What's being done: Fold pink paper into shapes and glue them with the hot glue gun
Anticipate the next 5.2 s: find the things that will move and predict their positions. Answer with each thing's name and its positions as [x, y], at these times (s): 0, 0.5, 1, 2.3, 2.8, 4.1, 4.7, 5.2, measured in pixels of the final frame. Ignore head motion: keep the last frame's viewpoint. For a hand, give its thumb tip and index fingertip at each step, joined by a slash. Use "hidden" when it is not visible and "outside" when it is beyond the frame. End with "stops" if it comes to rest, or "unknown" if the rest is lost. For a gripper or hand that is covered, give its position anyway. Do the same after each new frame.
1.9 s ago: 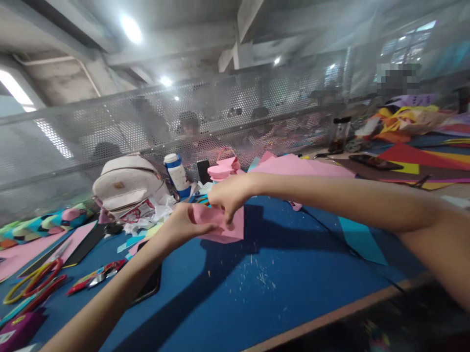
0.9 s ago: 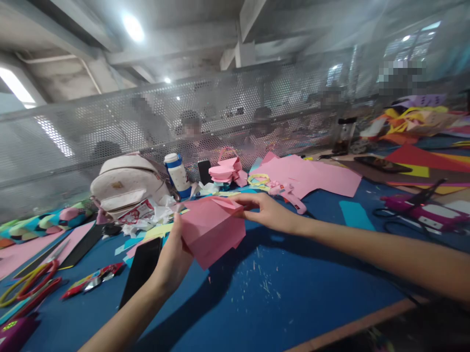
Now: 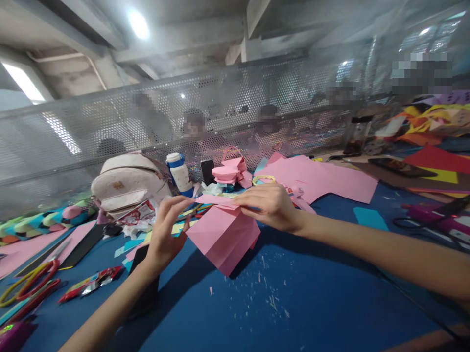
folded pink paper piece: [223, 235] [227, 236] [231, 235] [232, 244] [230, 245] [218, 221] [219, 225] [223, 227]
left hand: [194, 219]/[196, 205] [214, 222]/[225, 220] [217, 225]/[230, 221] [228, 224]/[227, 231] [228, 228]/[233, 220] [218, 209]/[213, 216] [231, 223]/[217, 244] [233, 227]/[215, 242]
right hand: [239, 206]/[231, 206] [237, 213]/[228, 212] [247, 213]/[239, 204] [251, 228]/[237, 220] [251, 236]/[238, 229] [246, 220]/[248, 228] [236, 234]/[247, 254] [238, 233]/[254, 259]

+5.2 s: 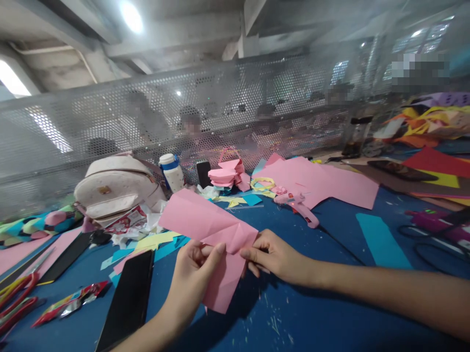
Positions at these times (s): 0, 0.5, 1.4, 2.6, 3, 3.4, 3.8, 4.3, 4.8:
folded pink paper piece: [219, 242] [221, 248] [217, 244] [225, 256] [226, 257] [228, 264] [233, 269] [235, 277] [242, 286]
left hand: [231, 244]/[211, 259] [234, 244]/[210, 271] [229, 245]/[220, 256] [226, 246]/[209, 260] [225, 239]/[212, 265] [229, 246]/[225, 258] [234, 248]/[230, 263] [237, 256]/[234, 270] [242, 262]/[237, 277]
right hand: [237, 252]/[254, 279] [240, 246]/[255, 277] [248, 241]/[239, 233] [249, 239]/[248, 242] [251, 240]/[247, 245] [251, 248]/[244, 250] [250, 250]/[246, 255] [248, 266]/[241, 266] [246, 270]/[239, 275]

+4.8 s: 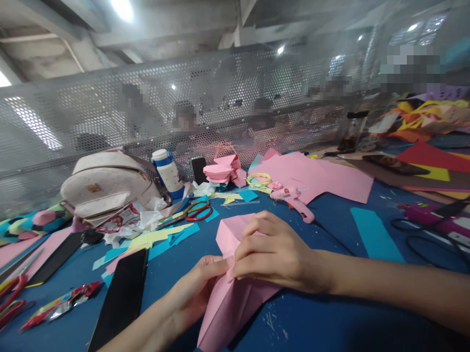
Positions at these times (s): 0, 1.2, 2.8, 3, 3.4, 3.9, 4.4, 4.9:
folded pink paper piece: [235, 286] [235, 273] [232, 259] [230, 263] [231, 261] [236, 267] [227, 255] [198, 229]
pink hot glue gun: [292, 198] [292, 198] [328, 209] [317, 241] [308, 256] [306, 232] [314, 194] [295, 212]
left hand: [236, 260]/[231, 276] [231, 258]/[231, 267] [212, 239]/[209, 260] [215, 240]/[224, 248] [217, 243]/[230, 244] [219, 245]/[231, 247] [211, 236]/[203, 263] [206, 233]/[173, 249]
right hand: [240, 270]/[233, 274] [249, 245]/[247, 248] [316, 229]/[321, 245] [314, 256]/[318, 258] [305, 265]/[313, 274] [304, 249]/[296, 245] [305, 212]/[313, 233] [301, 228]/[296, 222]

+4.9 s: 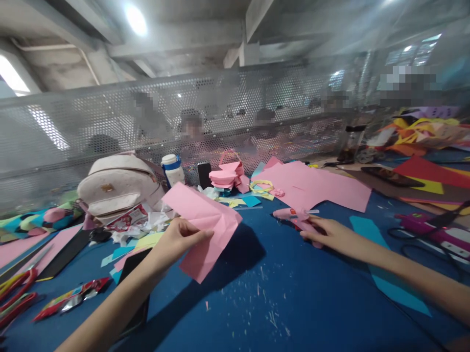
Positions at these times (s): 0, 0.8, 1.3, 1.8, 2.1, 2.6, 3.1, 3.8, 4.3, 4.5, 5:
folded pink paper piece: [209, 228] [228, 258] [239, 285] [236, 284] [237, 287] [237, 287] [222, 257] stops
pink hot glue gun: [297, 218] [307, 236] [319, 256] [319, 256] [319, 256] [319, 256] [319, 256] [319, 256] [319, 256] [319, 256] hidden
left hand: [218, 232]/[187, 245] [236, 264]/[202, 270] [241, 284]/[215, 285] [235, 279]/[227, 276] [235, 279]/[230, 274] [239, 281]/[231, 274] [228, 259]/[222, 258] [226, 252]/[225, 253] [227, 250]/[233, 242] [228, 252]/[233, 240] [227, 251]/[231, 246]
right hand: [303, 233]/[298, 228] [256, 256]/[245, 247] [231, 273]/[223, 251] [227, 272]/[225, 264] [226, 277]/[223, 269] [224, 271]/[226, 267] [222, 239]/[217, 235] [246, 241]/[237, 227] [247, 240]/[234, 228] [247, 246]/[234, 233] [251, 242]/[238, 238]

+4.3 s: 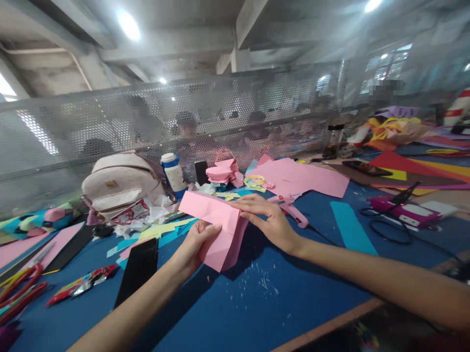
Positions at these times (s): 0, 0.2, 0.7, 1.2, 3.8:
folded pink paper piece: [220, 227] [220, 226] [221, 225] [223, 229] [233, 243]
left hand: [225, 224]/[229, 219] [225, 224]/[229, 219] [224, 224]/[228, 223] [222, 225]/[213, 234] [221, 229]/[221, 227]
right hand: [240, 214]/[230, 203] [241, 217]/[230, 206] [243, 212]/[233, 209] [240, 218]/[232, 212] [250, 197]/[260, 208]

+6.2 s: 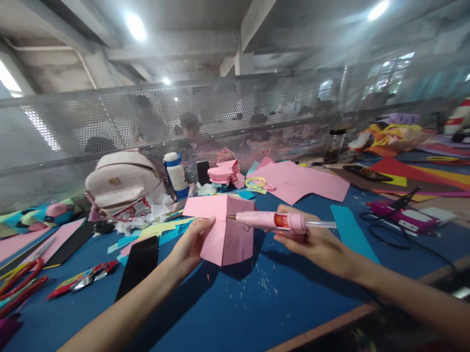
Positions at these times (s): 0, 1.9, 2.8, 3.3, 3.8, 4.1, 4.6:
pink hot glue gun: [275, 221] [279, 227] [278, 209] [276, 224] [275, 228] [275, 223] [279, 224]
right hand: [274, 236]/[283, 237] [276, 240]/[282, 242] [274, 224]/[272, 223] [275, 239]/[269, 233] [274, 244]/[270, 240] [274, 240]/[271, 239] [277, 241]/[278, 242]

